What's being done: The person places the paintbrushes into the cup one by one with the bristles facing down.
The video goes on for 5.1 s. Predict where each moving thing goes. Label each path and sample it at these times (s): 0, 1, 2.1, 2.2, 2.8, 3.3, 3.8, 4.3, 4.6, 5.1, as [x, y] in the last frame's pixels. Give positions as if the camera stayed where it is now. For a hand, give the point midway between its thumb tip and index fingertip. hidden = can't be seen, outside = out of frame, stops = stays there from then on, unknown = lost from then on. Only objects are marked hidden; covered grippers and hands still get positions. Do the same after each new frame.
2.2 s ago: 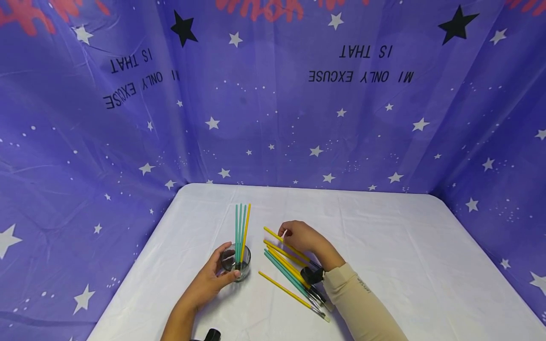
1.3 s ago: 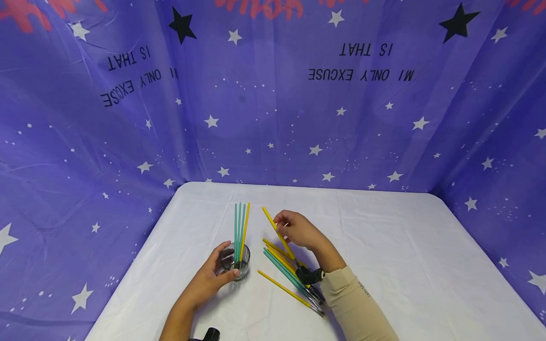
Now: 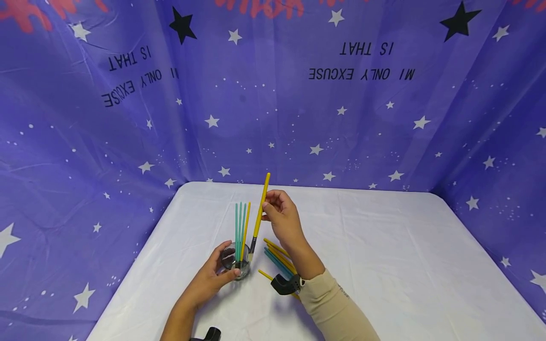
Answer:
yellow paintbrush: [259, 218] [246, 236] stops
right hand: [263, 200] [250, 220] [270, 233] [273, 235] [280, 247] [281, 251] [281, 251] [282, 248] [282, 244] [279, 235]

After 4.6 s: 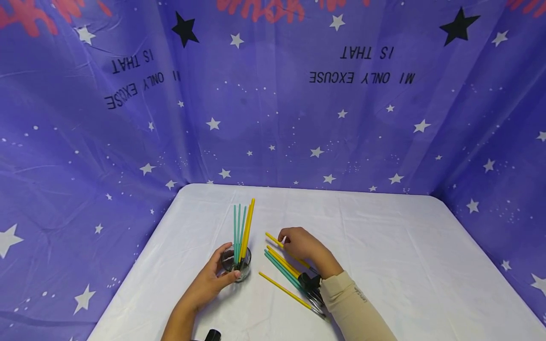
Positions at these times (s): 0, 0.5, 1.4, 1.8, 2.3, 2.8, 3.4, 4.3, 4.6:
yellow paintbrush: [296, 257] [292, 252] [275, 244] [269, 238] [265, 230] [259, 223] [253, 227] [250, 239] [250, 239]
right hand: [282, 246] [280, 237] [267, 225] [267, 217] [266, 210] [263, 204] [257, 210] [256, 227] [265, 233]

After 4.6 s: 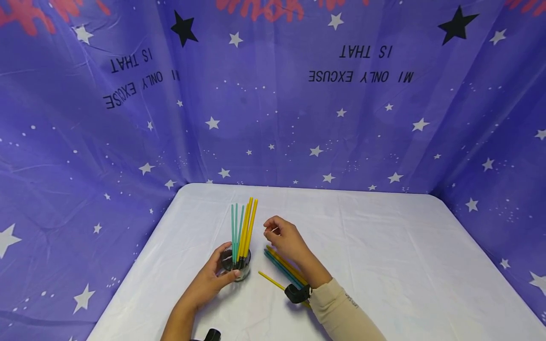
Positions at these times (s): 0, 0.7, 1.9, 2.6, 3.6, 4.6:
yellow paintbrush: [294, 269] [294, 269] [294, 270] [295, 264] [283, 241] [265, 226]
right hand: [264, 232] [278, 252] [282, 261] [284, 252] [278, 225] [267, 208]

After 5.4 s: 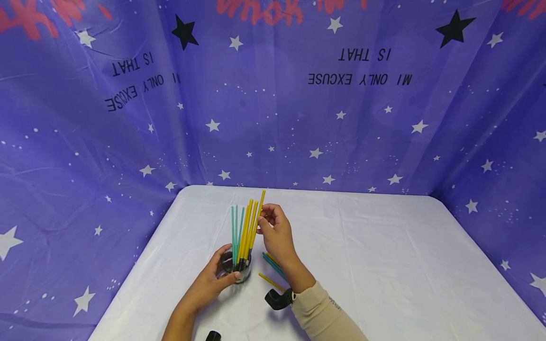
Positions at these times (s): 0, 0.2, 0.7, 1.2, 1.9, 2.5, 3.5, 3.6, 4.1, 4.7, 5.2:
yellow paintbrush: [255, 230] [252, 235] [249, 241] stops
yellow paintbrush: [296, 277] [296, 277] [296, 277] [296, 277] [296, 277] [296, 277] [295, 272] [295, 270] [288, 258] [281, 254] [273, 248]
right hand: [259, 214] [256, 219] [252, 230] [262, 242] [275, 257] [277, 263] [277, 253] [276, 250] [275, 235] [273, 226] [270, 219]

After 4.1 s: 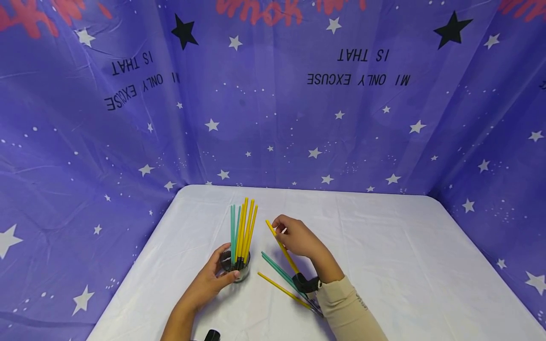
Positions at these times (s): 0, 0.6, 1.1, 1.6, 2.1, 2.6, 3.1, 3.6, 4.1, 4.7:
yellow paintbrush: [287, 257] [280, 253] [272, 247] [265, 233] [258, 222] [253, 221] [249, 236] [250, 242] stops
right hand: [274, 234] [272, 225] [269, 218] [266, 205] [262, 193] [259, 195] [255, 210] [255, 220] [260, 233] [266, 250]

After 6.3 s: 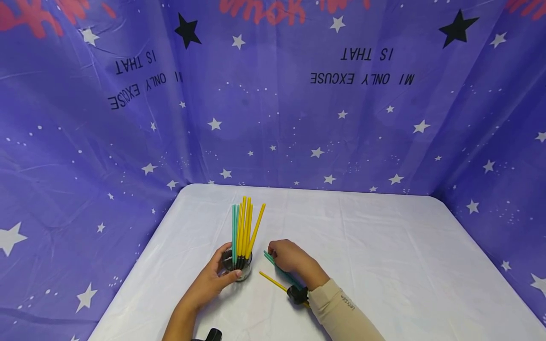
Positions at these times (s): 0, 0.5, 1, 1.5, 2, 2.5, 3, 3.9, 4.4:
teal paintbrush: [293, 278] [293, 278] [294, 269] [293, 263] [284, 258] [276, 245] [271, 229] [256, 234] [251, 242]
right hand: [273, 259] [273, 259] [275, 248] [276, 239] [277, 228] [277, 216] [280, 202] [266, 207] [256, 217]

